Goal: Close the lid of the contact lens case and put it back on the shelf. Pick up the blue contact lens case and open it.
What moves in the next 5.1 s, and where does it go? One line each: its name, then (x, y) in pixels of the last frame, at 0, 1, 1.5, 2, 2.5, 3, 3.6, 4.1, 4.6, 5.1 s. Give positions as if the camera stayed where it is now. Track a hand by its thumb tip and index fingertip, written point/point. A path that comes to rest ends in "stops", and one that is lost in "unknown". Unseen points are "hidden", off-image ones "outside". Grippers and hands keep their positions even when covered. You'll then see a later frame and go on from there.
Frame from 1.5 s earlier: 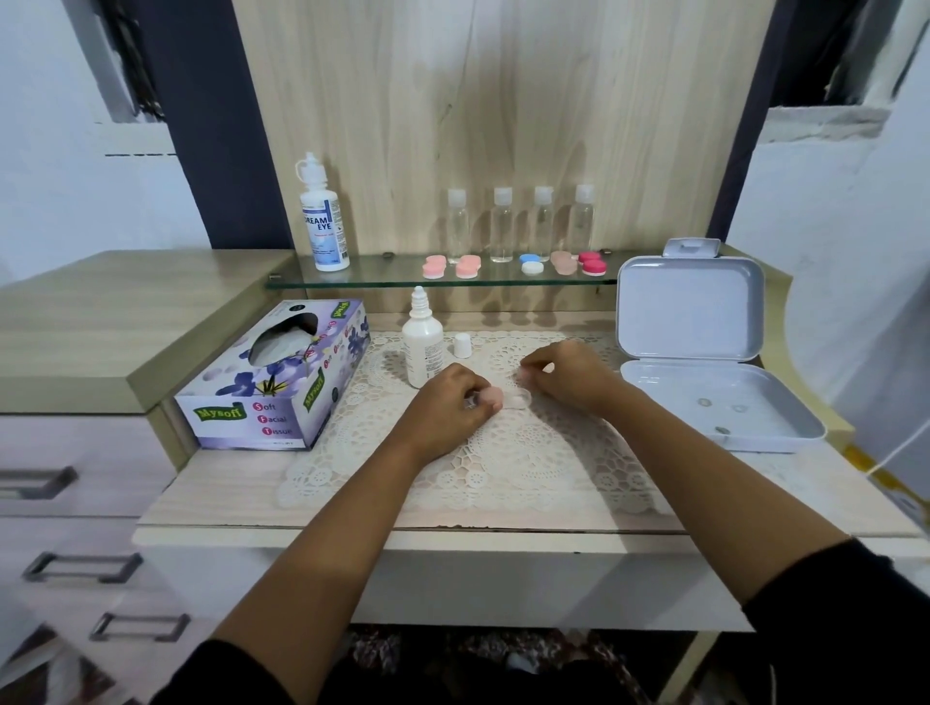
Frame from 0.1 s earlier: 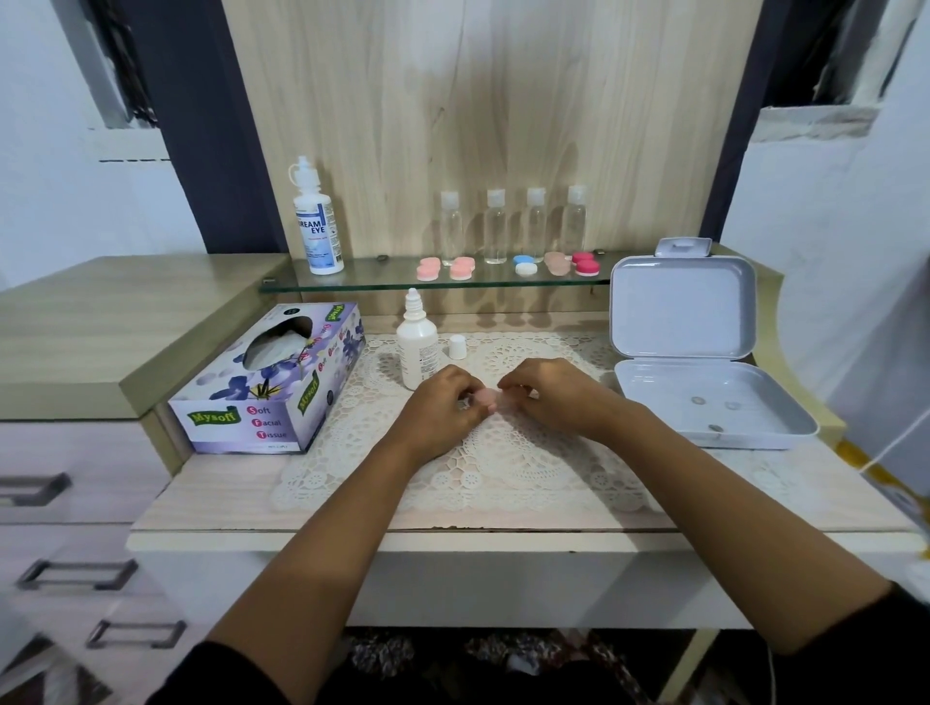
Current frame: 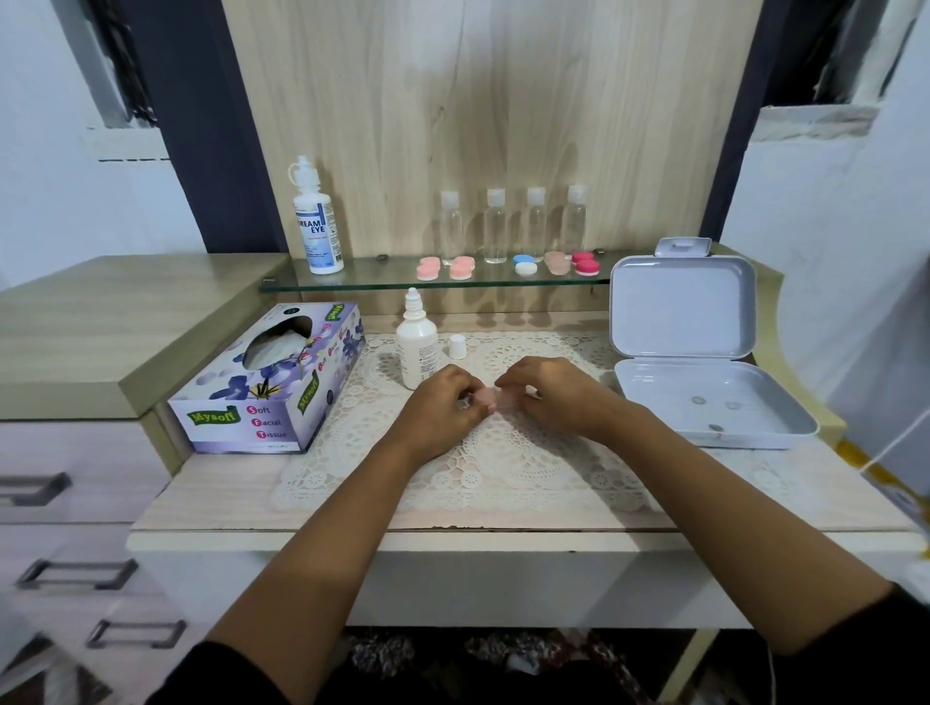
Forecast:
peach contact lens case: (496, 398) (497, 400) (498, 399) (501, 394) (499, 330) (497, 262) stops
peach lens case cap: (507, 395) (509, 397) (509, 396) (514, 389) (511, 328) (501, 259) stops
clear contact lens case base: (525, 269) (525, 269) (525, 269) (525, 269) (525, 269) (525, 269) (525, 269) (526, 266) (527, 264) (509, 349)
white lens case cap: (526, 267) (526, 267) (526, 267) (526, 267) (526, 267) (526, 267) (526, 267) (528, 265) (527, 264) (500, 349)
blue lens case cap: (523, 259) (523, 259) (523, 259) (523, 259) (523, 259) (523, 259) (523, 259) (526, 258) (525, 256) (518, 340)
left hand: (495, 398)/(486, 391) (495, 399)/(485, 390) (497, 398)/(485, 387) (491, 395)/(488, 385) (494, 331)/(482, 329) (497, 261)/(478, 263) (504, 265)/(477, 267) (535, 266)/(507, 266) (532, 262)/(509, 265) (506, 348)/(498, 335)
right hand: (512, 391)/(500, 385) (512, 393)/(507, 385) (506, 400)/(517, 391) (509, 397)/(522, 368) (512, 401)/(538, 413) stops

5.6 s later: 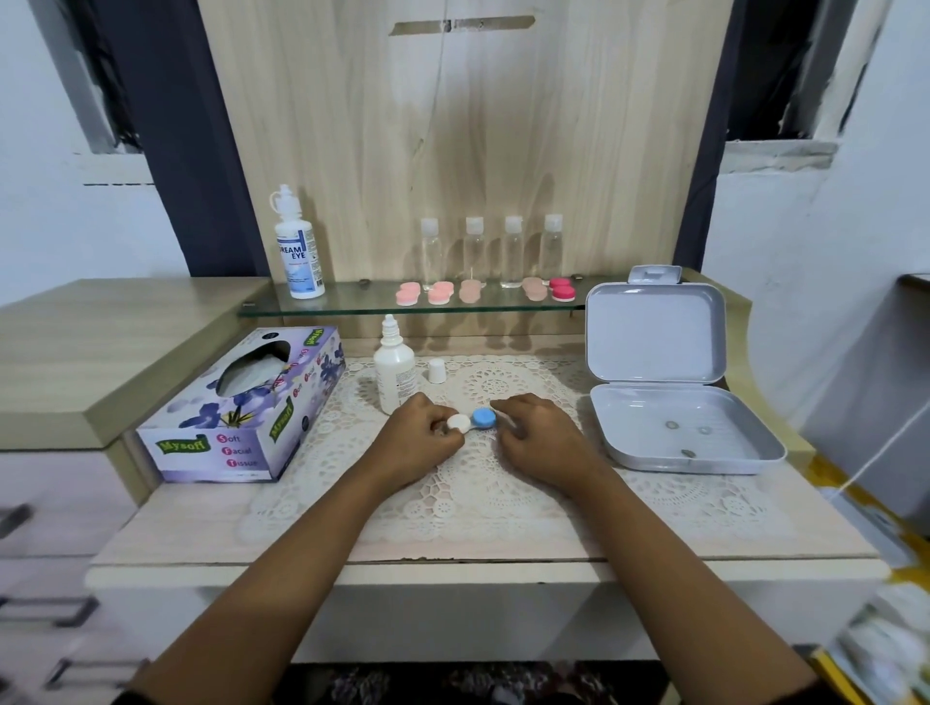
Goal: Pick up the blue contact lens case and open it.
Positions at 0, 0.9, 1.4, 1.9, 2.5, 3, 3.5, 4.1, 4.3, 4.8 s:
white lens case cap: (459, 423) (464, 425) (462, 427) (463, 426) (462, 425) (462, 424) (467, 391) (468, 397) stops
left hand: (458, 424)/(464, 414) (469, 425)/(469, 404) (466, 429)/(460, 410) (457, 431)/(468, 396) (471, 427)/(455, 416) (469, 428)/(465, 412) (468, 393)/(464, 377) (464, 393)/(468, 375) (460, 420)/(463, 394) (469, 432)/(464, 415)
right hand: (503, 427)/(490, 407) (478, 428)/(487, 416) (475, 429)/(488, 419) (477, 429)/(487, 418) (476, 430)/(486, 418) (477, 430)/(487, 419) (479, 428)/(486, 418) (477, 428)/(486, 416) (478, 428)/(486, 416) (468, 433)/(487, 418)

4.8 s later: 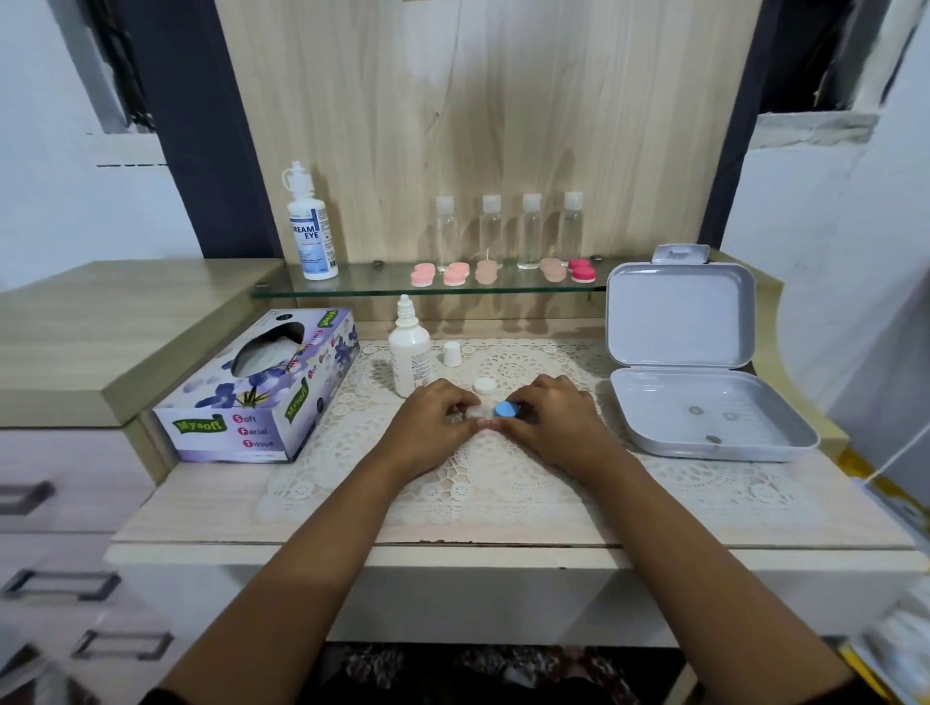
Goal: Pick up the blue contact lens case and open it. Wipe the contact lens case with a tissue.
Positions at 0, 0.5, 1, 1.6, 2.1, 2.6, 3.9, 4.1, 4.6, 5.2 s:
clear contact lens case base: (490, 414) (489, 414) (489, 414) (490, 414) (490, 413) (491, 413) (495, 408) (508, 392) (571, 377) (686, 375)
blue lens case cap: (504, 408) (504, 410) (505, 410) (506, 410) (506, 409) (509, 400) hidden hidden (527, 389) (527, 389)
right hand: (485, 417)/(504, 402) (498, 412)/(493, 389) (494, 414)/(494, 379) (486, 416)/(500, 380) (490, 417)/(493, 387) (510, 401)/(498, 381) (502, 410)/(508, 394) (511, 396)/(517, 384) (556, 373)/(568, 361) (681, 388)/(679, 361)

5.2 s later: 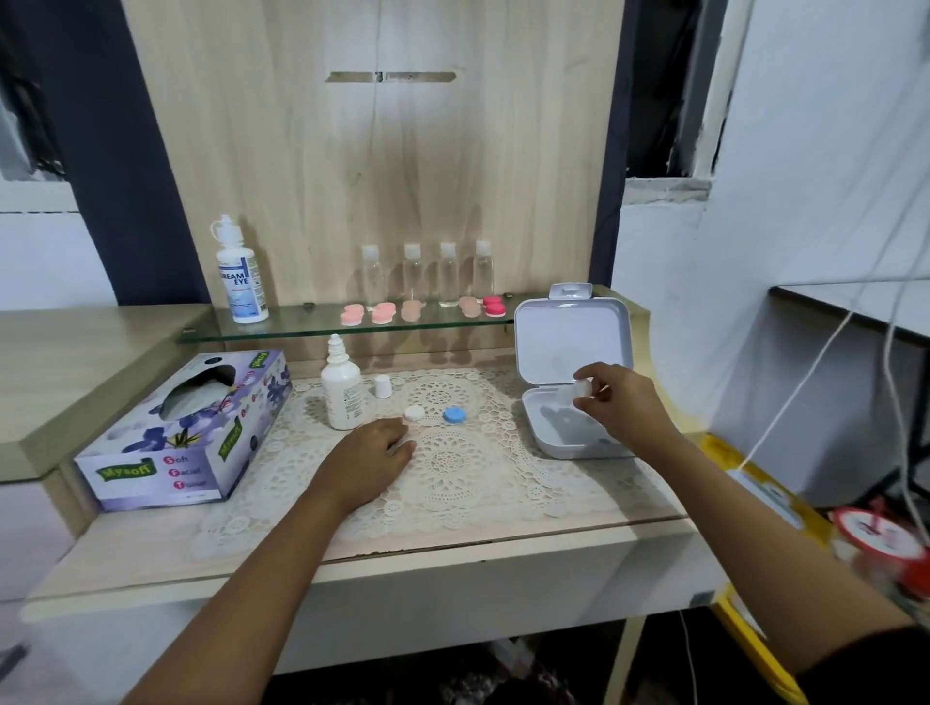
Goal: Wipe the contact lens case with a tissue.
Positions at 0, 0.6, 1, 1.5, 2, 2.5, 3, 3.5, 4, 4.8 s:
clear contact lens case base: (580, 390) (533, 386) (500, 384) (425, 431) stops
white tissue: (199, 395) (199, 395) (199, 395) (199, 395) (199, 395) (199, 395) (215, 394) (216, 394) (219, 392) (198, 373)
left hand: (414, 434)/(411, 424) (413, 436)/(409, 430) (413, 434)/(410, 422) (405, 438)/(406, 429) (370, 392)/(377, 378) (201, 345)/(210, 339) (204, 410)/(207, 419) (203, 411)/(217, 418) (204, 411)/(223, 418) (190, 334)/(206, 342)
right hand: (577, 401)/(574, 379) (584, 416)/(556, 399) (495, 392)/(497, 369) (436, 433)/(440, 420) stops

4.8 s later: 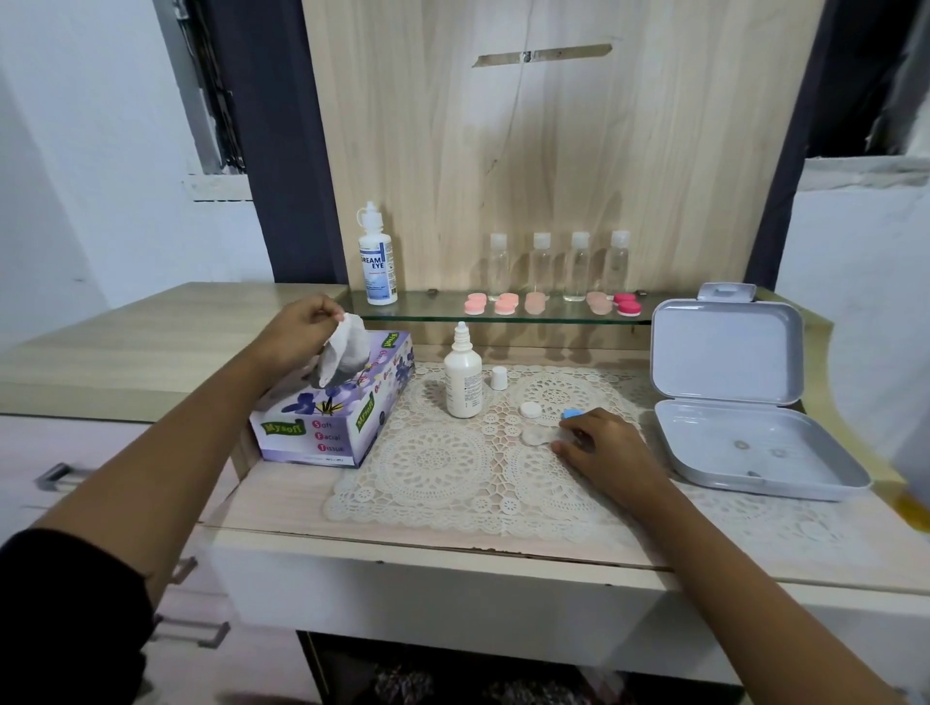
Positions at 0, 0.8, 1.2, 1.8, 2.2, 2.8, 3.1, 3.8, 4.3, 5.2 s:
white tissue: (343, 349) (502, 450) (531, 448) (537, 441) (538, 440) (542, 438) (536, 437) (527, 441) (552, 421) (559, 439)
left hand: (336, 312)/(349, 320) (504, 389)/(518, 394) (529, 421)/(533, 411) (533, 434)/(536, 430) (534, 440)/(541, 432) (531, 438)/(522, 443) (534, 432)/(536, 425) (530, 415)/(536, 402) (542, 415)/(554, 405) (543, 438)/(542, 427)

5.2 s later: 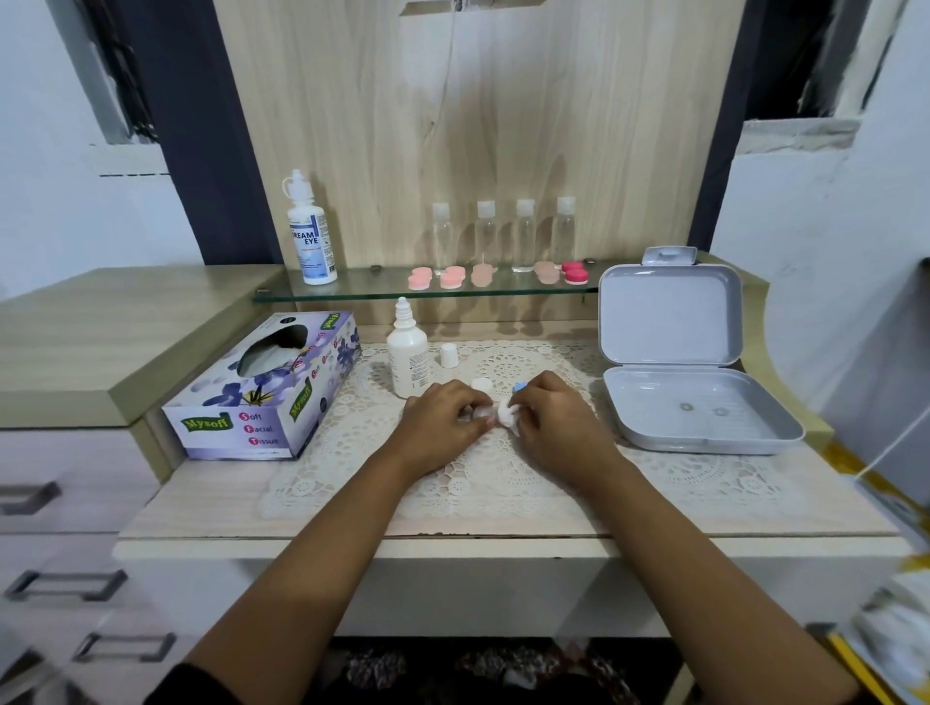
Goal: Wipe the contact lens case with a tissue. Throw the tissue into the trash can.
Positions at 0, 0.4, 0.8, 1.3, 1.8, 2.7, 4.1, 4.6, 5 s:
white tissue: (507, 414) (506, 417) (504, 417) (504, 419) (509, 407) (523, 394) (504, 383) (438, 393) (324, 421)
left hand: (494, 414)/(493, 403) (494, 412)/(492, 401) (491, 413)/(492, 401) (492, 412)/(492, 398) (490, 413)/(492, 399) (488, 412)/(491, 402) (463, 433)/(473, 416) (428, 491)/(442, 468) (337, 558)/(361, 528)
right hand: (521, 408)/(512, 411) (517, 420)/(505, 418) (511, 412)/(510, 406) (512, 414)/(511, 416) (520, 404)/(515, 402) (540, 395)/(523, 390) (526, 387)/(510, 372) (459, 397)/(443, 383) (352, 420)/(333, 406)

